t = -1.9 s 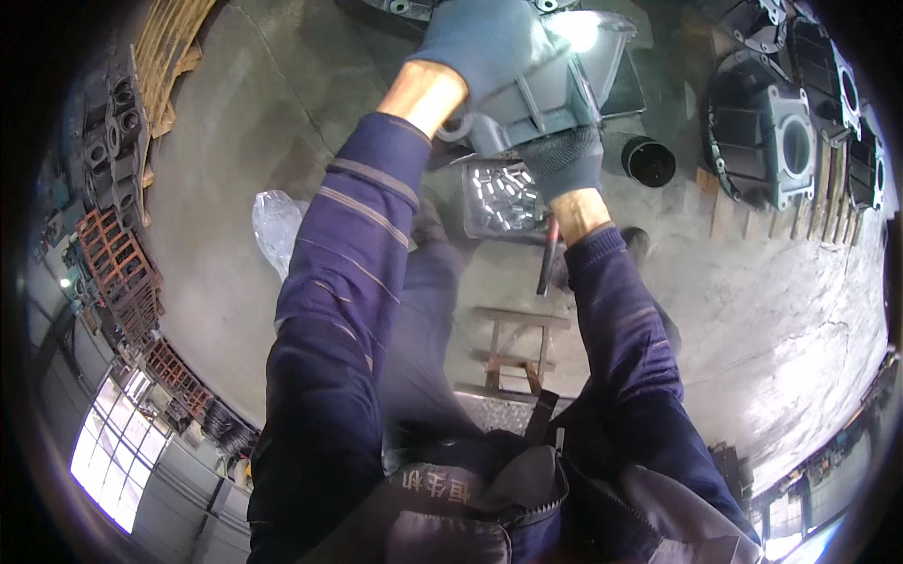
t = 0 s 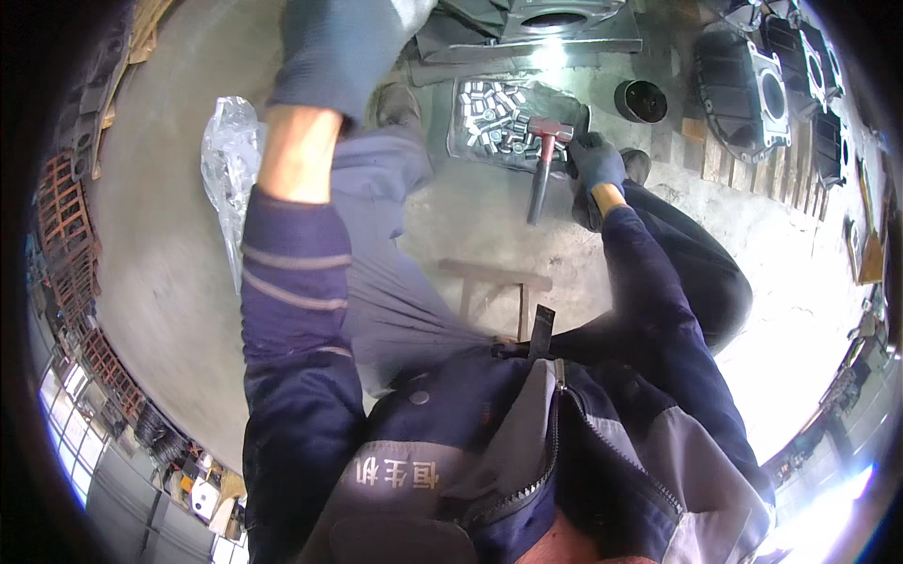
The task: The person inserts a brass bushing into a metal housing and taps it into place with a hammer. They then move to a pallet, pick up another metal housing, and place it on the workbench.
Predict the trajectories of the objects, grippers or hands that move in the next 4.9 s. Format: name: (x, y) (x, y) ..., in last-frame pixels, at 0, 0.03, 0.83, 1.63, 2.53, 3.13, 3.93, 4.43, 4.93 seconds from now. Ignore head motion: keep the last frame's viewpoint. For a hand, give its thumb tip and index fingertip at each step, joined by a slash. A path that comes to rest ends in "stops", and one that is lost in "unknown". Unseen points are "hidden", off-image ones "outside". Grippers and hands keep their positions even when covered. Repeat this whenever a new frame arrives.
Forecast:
grey metal bell housing: (529, 17) (529, 17) (529, 17) (529, 17) (529, 17) (529, 17) outside (507, 6) (478, 20)
brass bushing: hidden hidden hidden (635, 14) (686, 26) outside (654, 40) (653, 105) (634, 104)
left hand: outside outside (383, 13)/(370, 5) (593, 2)/outside (674, 26)/outside outside outside outside outside
right hand: (575, 139)/(583, 141) (569, 138)/(577, 137) (528, 123)/(535, 118) (632, 40)/(638, 14) (694, 44)/(693, 23) (635, 20)/outside (660, 57)/(663, 31) (652, 108)/(656, 100) (638, 107)/(638, 99)

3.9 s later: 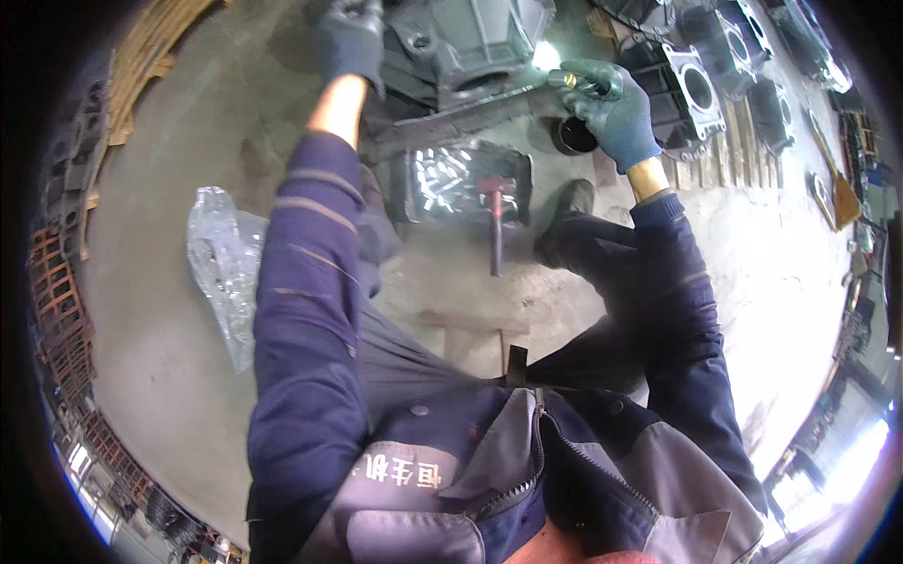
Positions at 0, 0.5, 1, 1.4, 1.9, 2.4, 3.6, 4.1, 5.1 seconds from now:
grey metal bell housing: (459, 39) (441, 73) (419, 90) (410, 86) (424, 82) (473, 39) (469, 43) (470, 40) (471, 35)
brass bushing: (563, 79) (588, 133) (572, 138) (571, 139) (574, 137) (552, 36) (429, 32) stops
left hand: outside (347, 17)/(333, 15) (298, 25)/(297, 19) (299, 16)/(298, 11) (319, 16)/(317, 13) (396, 2)/(391, 25) (409, 5)/(404, 23) outside/(400, 23) (399, 1)/(397, 21)
right hand: (572, 93)/(570, 68) (587, 138)/(590, 130) (576, 141)/(575, 133) (576, 141)/(575, 137) (580, 140)/(579, 131) (562, 50)/(560, 31) (436, 38)/(440, 26) (438, 40)/(445, 24) (429, 45)/(433, 29)

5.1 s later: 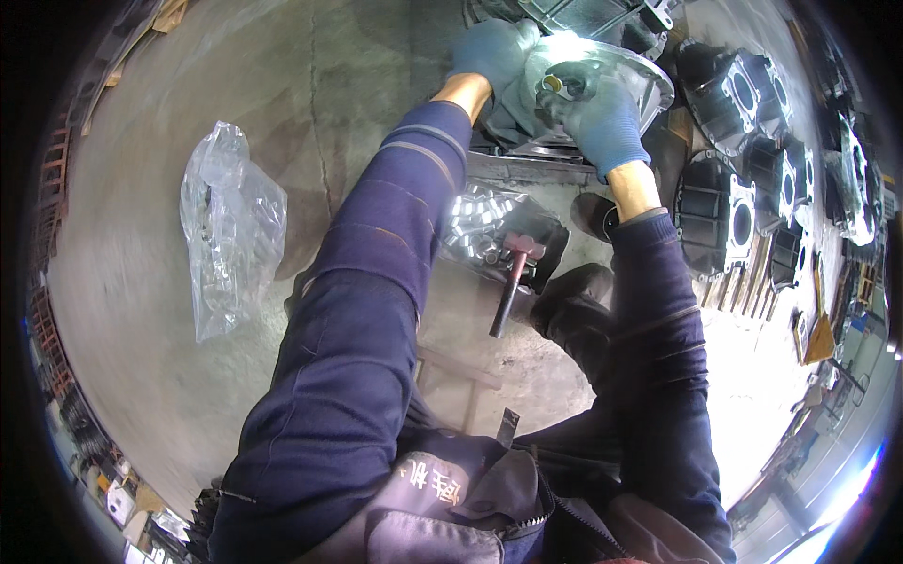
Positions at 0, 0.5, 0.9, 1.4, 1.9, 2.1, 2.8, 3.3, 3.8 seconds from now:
red hammer with black grip: (514, 278) (514, 278) (514, 278) (514, 278) (514, 278) (508, 276) (606, 224) (597, 128) (590, 121)
right hand: (547, 95)/(556, 77) (549, 95)/(556, 76) (548, 95)/(555, 77) (549, 97)/(562, 71) (516, 273)/(527, 281) (486, 293)/(488, 303) (579, 268)/(575, 258) (594, 179)/(603, 185) (587, 173)/(599, 174)

